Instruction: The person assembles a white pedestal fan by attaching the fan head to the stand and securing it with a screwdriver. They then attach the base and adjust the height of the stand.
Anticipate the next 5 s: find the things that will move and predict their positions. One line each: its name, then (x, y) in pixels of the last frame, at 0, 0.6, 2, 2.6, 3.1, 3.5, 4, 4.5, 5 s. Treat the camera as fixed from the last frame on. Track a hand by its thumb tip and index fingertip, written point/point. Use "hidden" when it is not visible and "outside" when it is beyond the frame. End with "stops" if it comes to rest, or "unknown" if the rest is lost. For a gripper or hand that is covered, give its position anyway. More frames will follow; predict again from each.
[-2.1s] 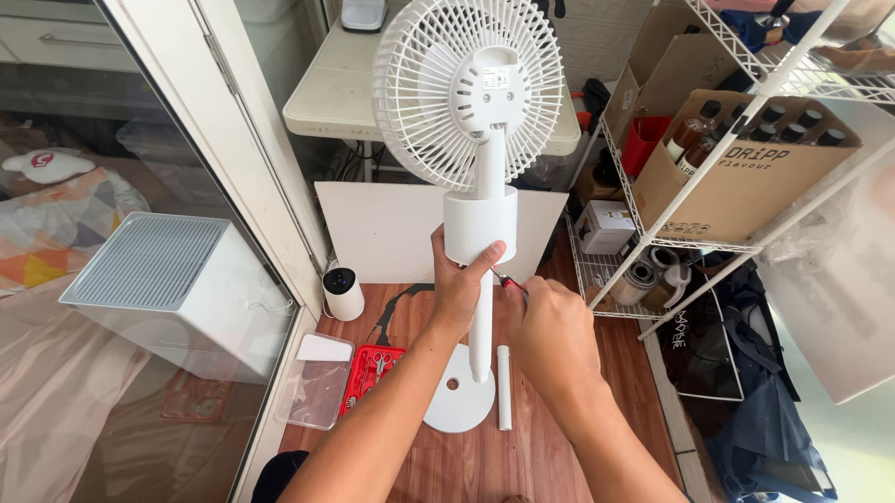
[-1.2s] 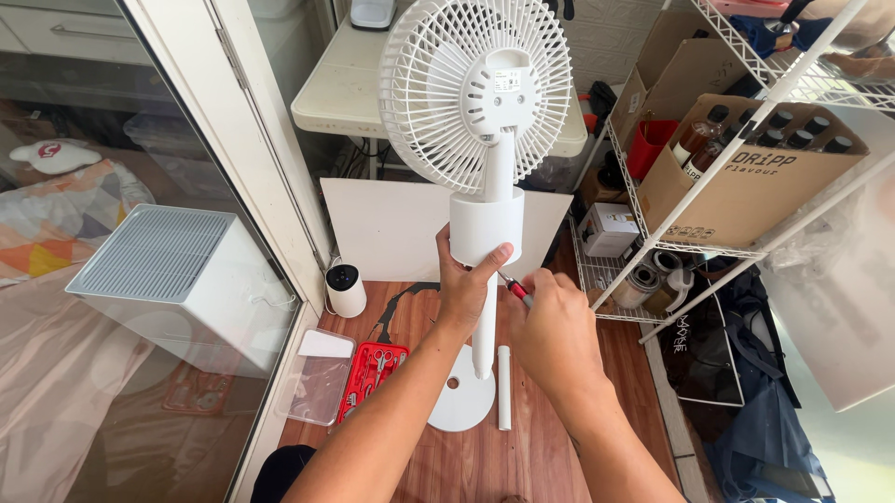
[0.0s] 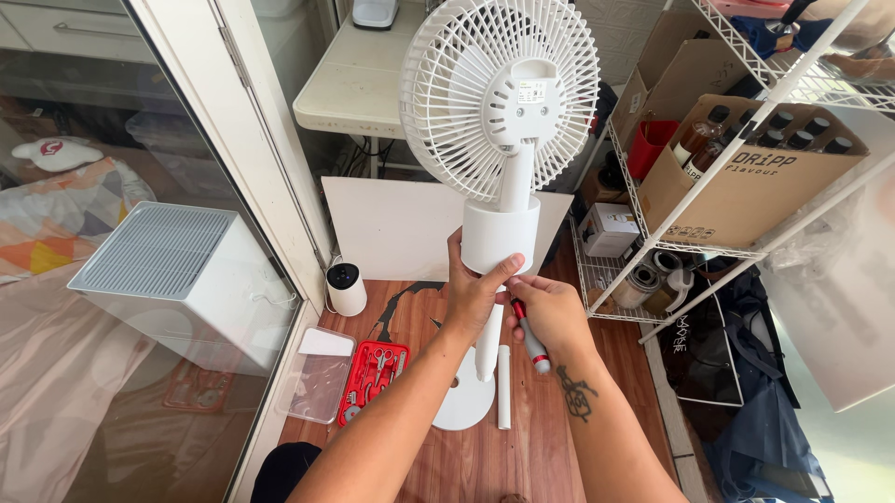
white fan head with motor housing: (499, 126) (500, 129) (501, 129) (500, 127) (512, 123) (513, 120) (530, 137) (499, 132) (509, 135)
red and gray screwdriver: (530, 335) (537, 336) (534, 340) (524, 372) (533, 386) hidden hidden hidden hidden
white fan pole tube: (489, 335) (489, 336) (488, 338) (490, 335) (490, 338) (497, 343) (505, 359) stops
left hand: (517, 258)/(479, 229) (517, 258)/(482, 230) (516, 258)/(481, 228) (508, 260)/(482, 229) (510, 263)/(487, 225) (506, 261)/(494, 232) (537, 269)/(517, 218) (530, 248)/(501, 216) (536, 250)/(509, 217)
right hand: (513, 279)/(501, 293) (512, 278)/(512, 289) (511, 278)/(508, 287) (521, 300)/(512, 306) (527, 312)/(510, 325) (487, 337)/(501, 326) (495, 336)/(500, 336) (485, 326)/(497, 328) (482, 305)/(503, 307)

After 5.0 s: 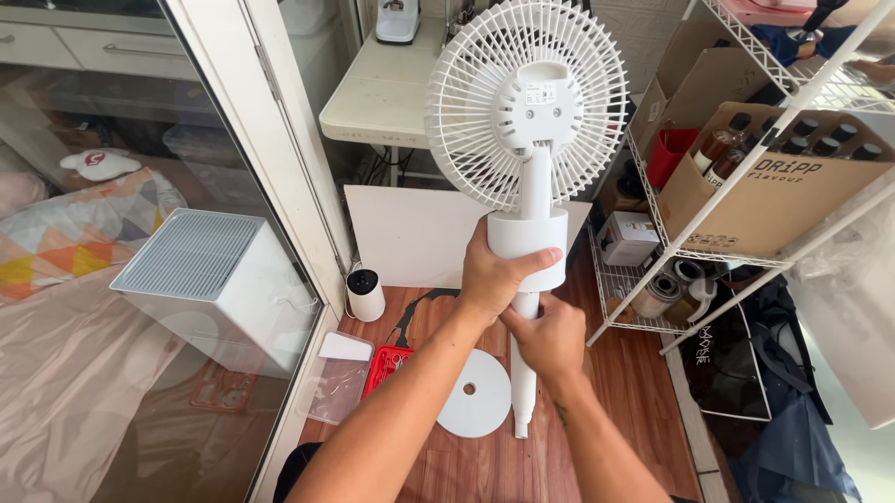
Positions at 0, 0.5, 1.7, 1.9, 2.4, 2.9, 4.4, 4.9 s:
white fan head with motor housing: (527, 137) (504, 141) (520, 195) (528, 202) (535, 271) (534, 336) (497, 422) (495, 436)
red and gray screwdriver: hidden hidden hidden hidden (633, 402) (664, 427) (593, 445) (592, 437)
white fan pole tube: (524, 356) (531, 361) (541, 351) (533, 343) (561, 379) (597, 395) (553, 431) (569, 441)
left hand: (554, 250)/(526, 218) (549, 248)/(505, 218) (519, 325)/(509, 251) (514, 330)/(506, 274) (475, 341)/(450, 276) (479, 386)/(464, 319) (450, 446)/(441, 404) (437, 457)/(439, 415)
right hand: (499, 306)/(520, 308) (500, 310)/(525, 313) (540, 319)/(535, 302) (534, 313)/(531, 296) (589, 335)/(581, 322) (608, 363)/(619, 372) (548, 413)/(556, 412) (556, 409)/(569, 424)

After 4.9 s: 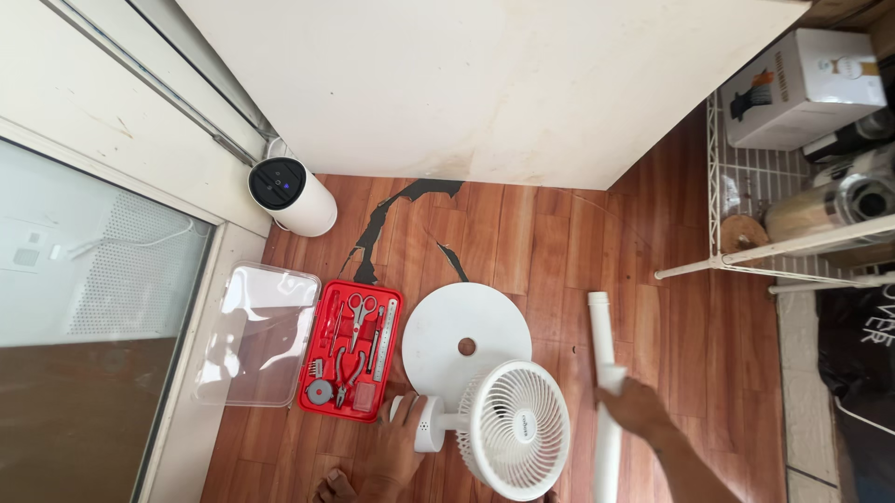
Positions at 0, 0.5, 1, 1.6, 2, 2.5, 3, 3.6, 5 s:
white fan head with motor housing: (503, 428) (497, 432) (495, 430) (497, 429) (494, 428) (491, 427) (495, 426) (493, 428) (477, 420)
red and gray screwdriver: (646, 443) (643, 426) (640, 411) (633, 413) (627, 402) hidden hidden hidden hidden
white fan pole tube: (608, 436) (626, 421) (596, 408) (576, 406) (560, 393) (594, 388) (571, 348) (566, 357) (551, 337)
white fan pole tube: (601, 335) (623, 339) (596, 333) (566, 341) (553, 338) (536, 345) stops
left hand: (419, 450)/(424, 394) (417, 438)/(429, 407) (426, 451)/(426, 411) (430, 443)/(429, 408) (429, 445)/(428, 408) (424, 444)/(427, 407) (428, 445)/(428, 406) (422, 441)/(425, 403) (421, 427)/(412, 386)
right hand: (596, 391)/(609, 406) (608, 381)/(630, 385) (574, 364)/(601, 361) (560, 395)/(575, 388) (559, 402)/(569, 392) (574, 346)/(594, 355) (565, 353)/(582, 356) (564, 359)/(582, 359) (522, 395)/(525, 376)

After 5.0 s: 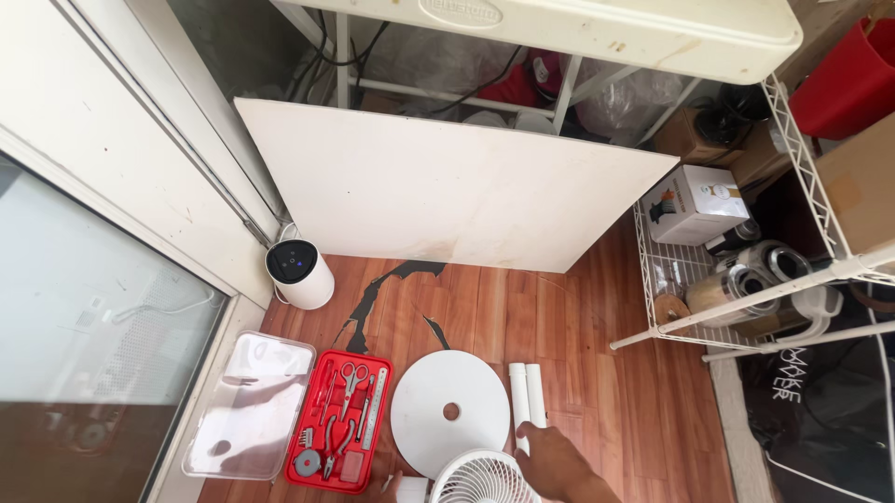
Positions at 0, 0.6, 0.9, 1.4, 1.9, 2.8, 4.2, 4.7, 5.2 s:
white fan head with motor housing: (477, 483) (480, 494) (479, 496) outside stops
red and gray screwdriver: hidden hidden hidden hidden hidden outside (515, 419) (547, 441) (542, 425)
left hand: outside/(406, 462) outside/(406, 461) outside/(406, 461) outside/(402, 469) (455, 430)/(450, 392) (478, 404)/(502, 397) (486, 393)/(533, 423) (447, 396)/(537, 403) (461, 402)/(523, 385)
right hand: (519, 452)/(520, 436) (519, 455)/(520, 439) (518, 456)/(518, 440) (509, 448)/(511, 432) (495, 428)/(496, 411) (505, 417)/(490, 420) (520, 431)/(510, 426) (527, 451)/(532, 432) (530, 436)/(534, 429)

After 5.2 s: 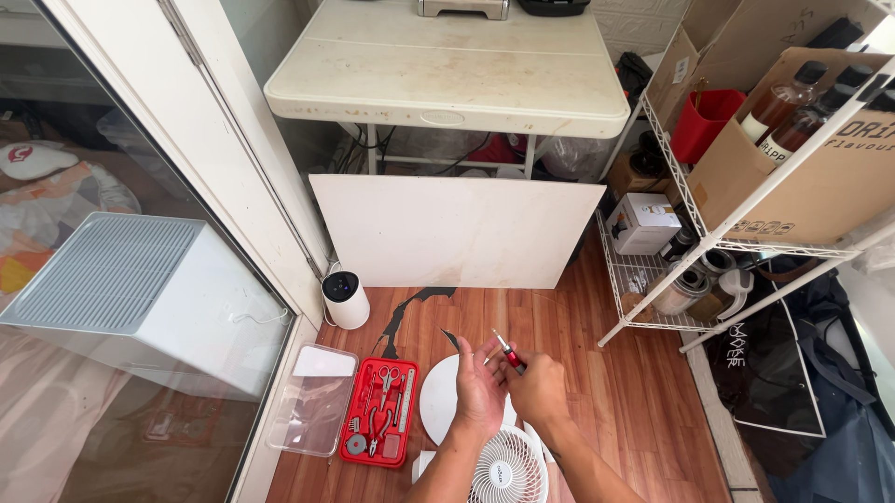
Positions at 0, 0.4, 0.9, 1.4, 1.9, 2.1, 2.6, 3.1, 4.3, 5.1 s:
white fan head with motor housing: (505, 468) (505, 468) (505, 468) (505, 468) (505, 468) (505, 468) (505, 468) (500, 482) (494, 420) (504, 293)
red and gray screwdriver: (513, 358) (521, 359) (527, 355) (531, 354) (522, 375) (517, 372) (519, 378) (519, 383) (594, 440) (561, 371)
white fan pole tube: (548, 441) (548, 441) (548, 441) (548, 441) (548, 441) (548, 441) (548, 441) (548, 441) (575, 409) (537, 337)
left hand: (455, 339)/(500, 336) (468, 338)/(502, 336) (464, 333)/(487, 348) (497, 355)/(497, 354) (480, 444)/(461, 401) (483, 446)/(468, 400) (481, 453)/(462, 407) outside/(448, 450) (427, 457)/(432, 414) (506, 357)/(495, 343)
right hand: (505, 364)/(508, 362) (510, 363)/(513, 359) (509, 357)/(501, 359) (517, 355)/(513, 358) (511, 377)/(510, 380) (507, 374)/(506, 378) (506, 379)/(506, 382) (505, 380)/(505, 384) (588, 450)/(594, 445) (544, 372)/(558, 362)

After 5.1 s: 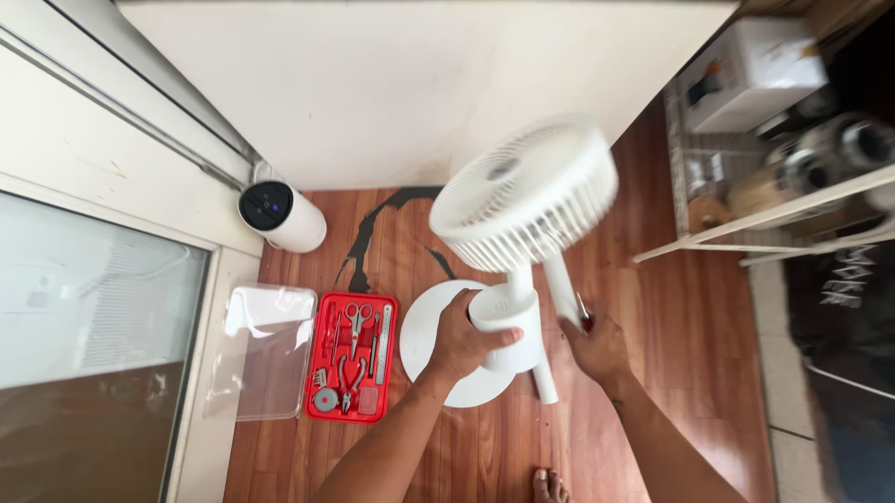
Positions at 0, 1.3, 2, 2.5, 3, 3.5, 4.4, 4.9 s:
white fan head with motor housing: (520, 231) (417, 34) hidden hidden hidden hidden hidden hidden
red and gray screwdriver: (586, 317) outside outside outside outside outside outside (795, 430)
white fan pole tube: (562, 286) (603, 457) (626, 469) (618, 478) outside (724, 439) (596, 424) outside
left hand: (519, 333)/(502, 302) (488, 202)/(500, 173) unknown
right hand: (564, 321)/(582, 303) outside outside outside outside outside outside/(621, 463) (662, 383)/(628, 373)

